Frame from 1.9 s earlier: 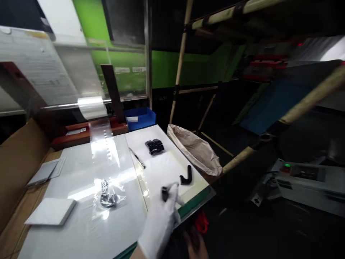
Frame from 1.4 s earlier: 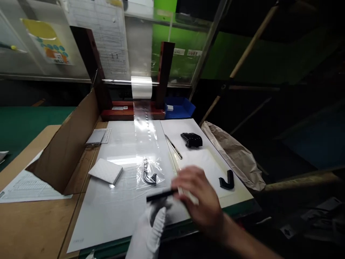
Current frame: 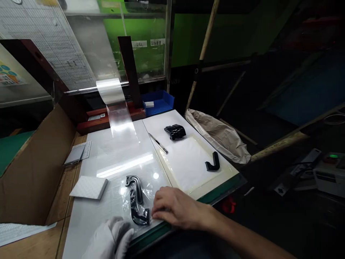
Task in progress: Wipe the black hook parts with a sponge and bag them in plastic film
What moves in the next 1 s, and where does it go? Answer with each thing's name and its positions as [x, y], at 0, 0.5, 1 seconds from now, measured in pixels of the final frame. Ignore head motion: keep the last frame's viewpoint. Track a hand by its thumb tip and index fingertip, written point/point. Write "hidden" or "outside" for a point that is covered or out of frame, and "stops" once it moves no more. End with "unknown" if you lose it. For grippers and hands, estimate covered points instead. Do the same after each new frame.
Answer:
slim metal knife: [158, 143] [153, 139] [145, 148]
left hand: [128, 225]/[129, 224] [142, 192]/[138, 172] [118, 167]/[107, 148]
right hand: [152, 211]/[152, 212] [152, 146]/[154, 142] [146, 148]/[148, 147]

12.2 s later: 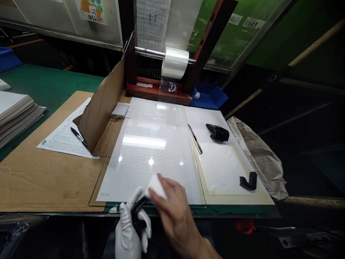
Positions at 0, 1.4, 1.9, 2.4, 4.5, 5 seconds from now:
black hook part: [137, 214] hidden hidden [141, 225] [133, 226] [123, 235]
white sponge: [155, 187] [152, 223] [155, 213] [154, 197] [151, 201] [136, 214]
right hand: [159, 203]/[145, 194] [164, 220]/[148, 210] [174, 222]/[157, 203] [162, 208]/[152, 195] [150, 232]/[138, 221] [145, 234]/[130, 227]

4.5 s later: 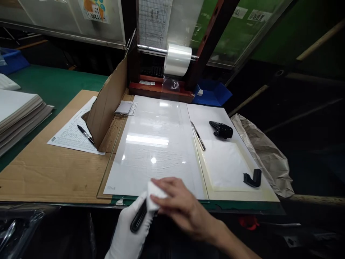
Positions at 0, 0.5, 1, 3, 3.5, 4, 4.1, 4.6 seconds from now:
black hook part: [139, 217] [130, 225] [131, 233] outside [243, 199] [151, 168] [137, 162] [142, 166]
white sponge: [155, 196] [141, 207] [136, 210] [129, 134] stops
clear plastic film from a roll: [171, 83] [171, 83] [171, 83] [171, 83] [171, 83] [171, 83] [171, 83] [172, 109]
left hand: [153, 204]/[154, 198] [145, 201]/[150, 203] [143, 210]/[142, 196] outside outside [168, 163]/[161, 159] [152, 156]/[144, 151] [145, 146]/[143, 159]
right hand: [155, 222]/[143, 212] [150, 224]/[136, 218] [147, 220]/[135, 210] unknown

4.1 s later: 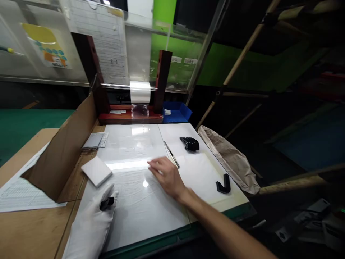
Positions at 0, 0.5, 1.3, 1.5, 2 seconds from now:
black hook part: [107, 204] [110, 210] [143, 176] stops
clear plastic film from a roll: [140, 112] [142, 134] [145, 146] [142, 144] [142, 146]
left hand: [121, 193]/[114, 187] [107, 186]/[111, 200] [142, 215]/[147, 204] [137, 182]/[137, 185] [133, 165]/[127, 165]
right hand: [150, 167]/[146, 164] [135, 167]/[138, 167] [145, 214]/[144, 212] [149, 183]/[147, 173] [164, 170]/[161, 170]

